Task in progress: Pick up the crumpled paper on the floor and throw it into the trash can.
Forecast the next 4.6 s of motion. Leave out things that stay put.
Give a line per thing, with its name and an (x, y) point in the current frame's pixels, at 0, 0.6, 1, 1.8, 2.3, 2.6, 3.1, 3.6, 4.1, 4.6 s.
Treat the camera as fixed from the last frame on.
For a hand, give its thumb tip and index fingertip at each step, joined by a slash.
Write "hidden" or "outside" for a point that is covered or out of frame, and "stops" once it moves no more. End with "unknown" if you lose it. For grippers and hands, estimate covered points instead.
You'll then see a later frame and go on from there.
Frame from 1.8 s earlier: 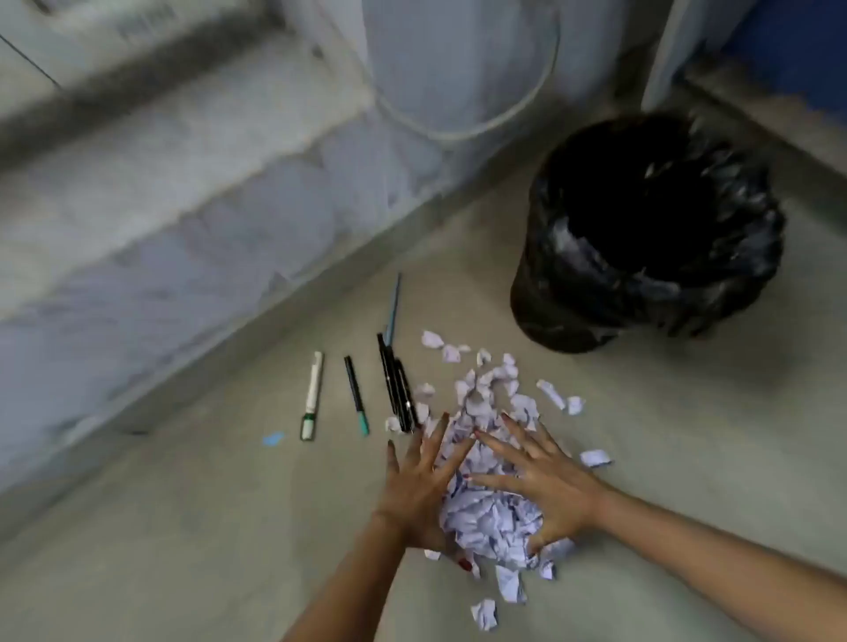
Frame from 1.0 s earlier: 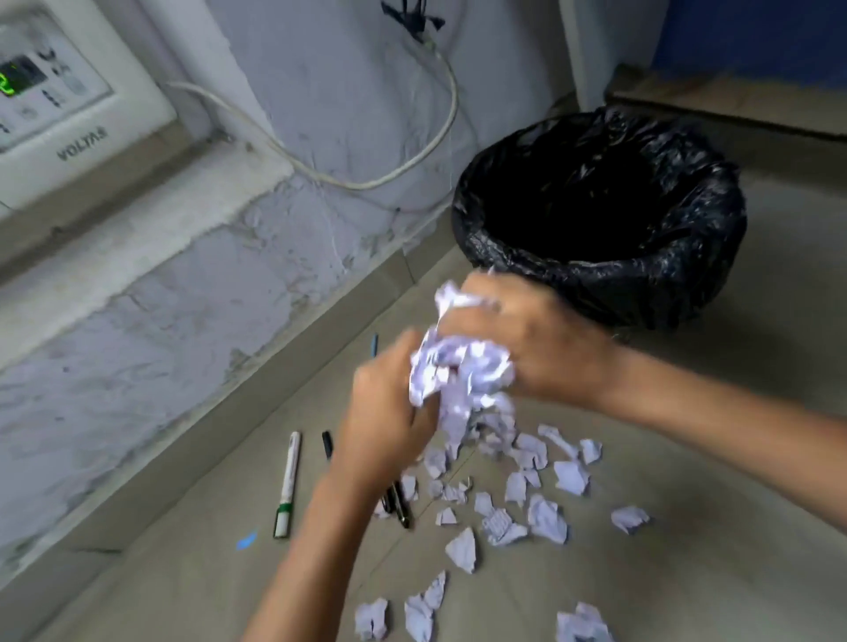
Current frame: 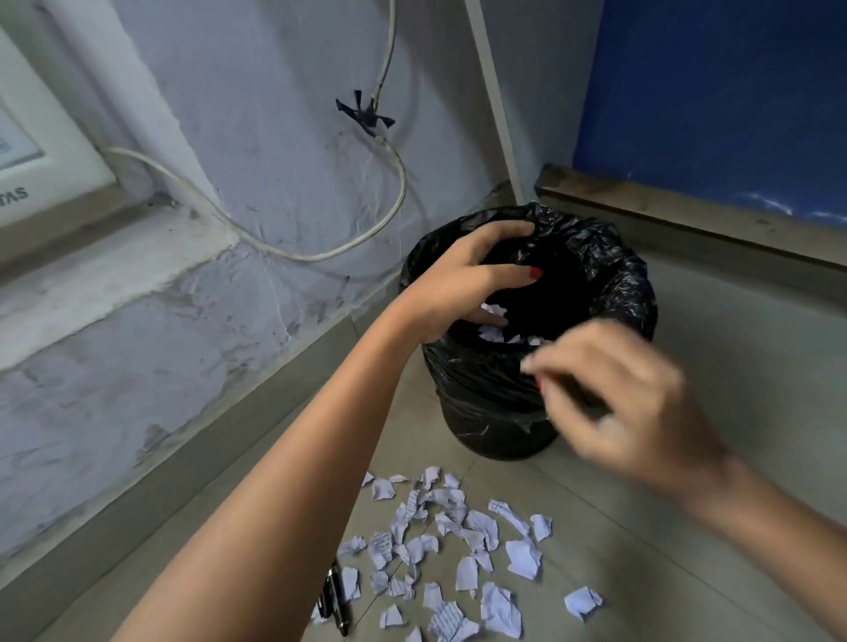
crumpled white paper scraps: (443, 549) (443, 549) (463, 600) outside outside outside outside outside outside outside
left hand: (530, 269)/(536, 230) (387, 447)/(356, 418) (450, 580)/(455, 558) (346, 591)/(338, 593) outside outside outside/(362, 639) outside/(423, 586) outside outside
right hand: (545, 362)/(530, 359) (475, 549)/(463, 498) (403, 508)/(387, 487) (359, 602)/(340, 567) (415, 631)/(426, 637) outside outside (470, 638)/(452, 574) outside outside

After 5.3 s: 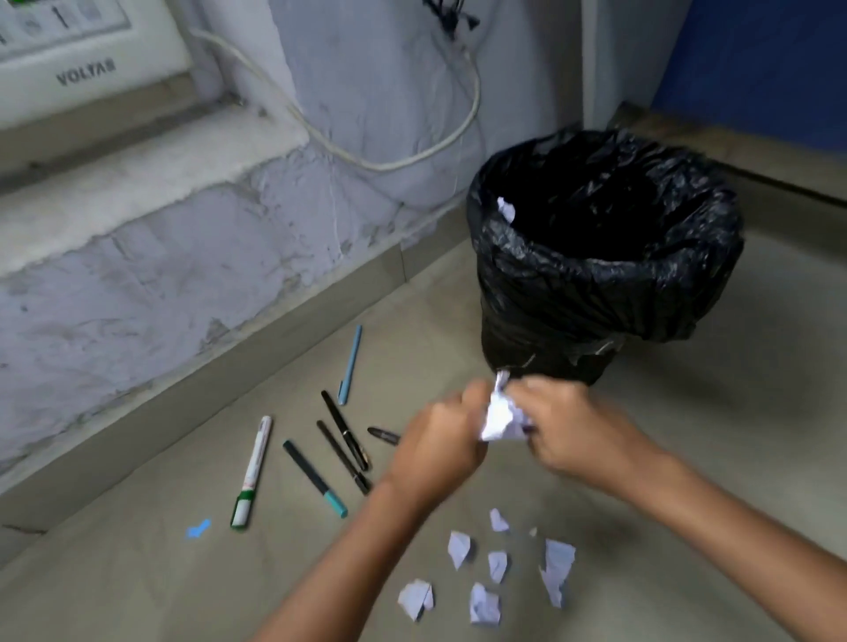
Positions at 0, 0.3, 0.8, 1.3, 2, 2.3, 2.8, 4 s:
crumpled white paper scraps: (503, 413) (604, 143) (650, 196) hidden hidden hidden hidden hidden
small bunch of paper scraps: (487, 572) (487, 572) (487, 572) (487, 572) (468, 534) (396, 456) (429, 463) hidden
left hand: (488, 402)/(494, 384) (604, 141)/(579, 138) (610, 178)/(609, 141) (525, 562)/(486, 484) (450, 533)/(447, 534) (385, 446)/(398, 460) (417, 416)/(416, 423) (477, 540)/(481, 507)
right hand: (525, 402)/(497, 382) (615, 153)/(600, 155) (621, 143)/(631, 125) (512, 569)/(503, 488) (469, 528)/(475, 517) (473, 455)/(485, 458) (469, 505)/(477, 507) (505, 529)/(499, 505)

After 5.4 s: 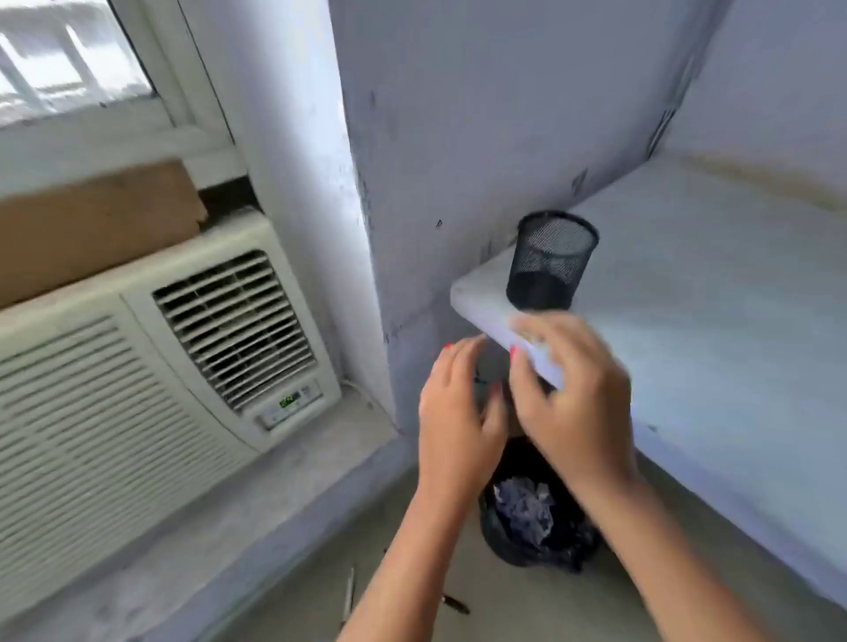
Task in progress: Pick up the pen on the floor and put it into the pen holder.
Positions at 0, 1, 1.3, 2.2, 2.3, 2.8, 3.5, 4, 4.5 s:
white marker with green cap: (348, 596) (348, 596) (348, 596) (348, 596) (348, 596) (348, 596) (348, 596) (349, 598) outside
dark pen with teal cap: (374, 600) (374, 600) (374, 600) (374, 600) (374, 600) (383, 609) outside outside outside
light blue pen: (404, 544) (404, 544) (404, 544) (404, 544) (404, 544) (404, 544) (404, 544) (414, 529) (430, 641)
thick black pen with silver band: (454, 604) (454, 604) (454, 604) outside outside outside stops
slim black pen: (399, 601) (399, 601) (399, 601) outside outside outside stops
black pen with gold clip: (398, 578) (398, 578) (398, 578) (398, 578) (398, 578) (400, 578) outside outside outside
black mesh pen holder: (549, 262) outside outside stops
left hand: (502, 383)/(497, 335) (396, 637)/(404, 616) (411, 633)/(408, 634) outside outside (391, 635)/(394, 616) outside (352, 635)/(342, 620) outside
right hand: (522, 329)/(526, 292) outside outside/(422, 616) outside outside (405, 589)/(398, 588) outside (426, 539)/(421, 524) (441, 630)/(435, 630)

